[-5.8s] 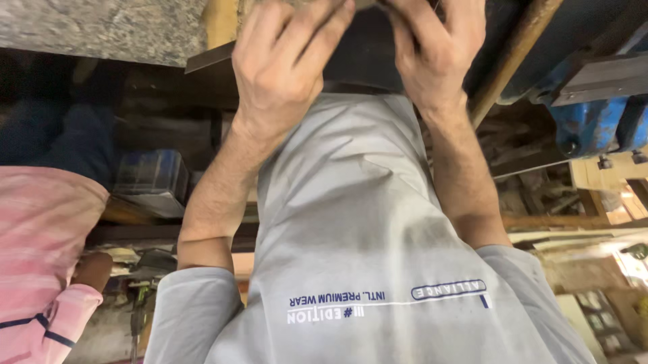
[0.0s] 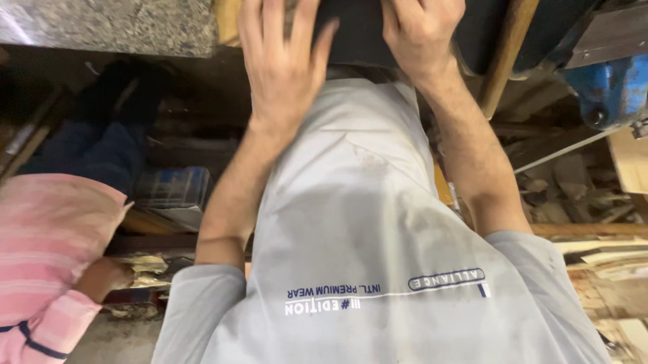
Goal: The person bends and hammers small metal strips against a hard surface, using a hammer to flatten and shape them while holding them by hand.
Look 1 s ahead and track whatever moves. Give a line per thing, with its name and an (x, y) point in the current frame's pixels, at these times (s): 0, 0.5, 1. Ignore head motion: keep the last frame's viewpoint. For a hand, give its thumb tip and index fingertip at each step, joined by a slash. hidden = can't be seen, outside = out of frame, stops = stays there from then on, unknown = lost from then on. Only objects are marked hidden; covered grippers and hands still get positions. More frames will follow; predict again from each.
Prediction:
left hand: (323, 24)/outside (324, 2)/outside outside

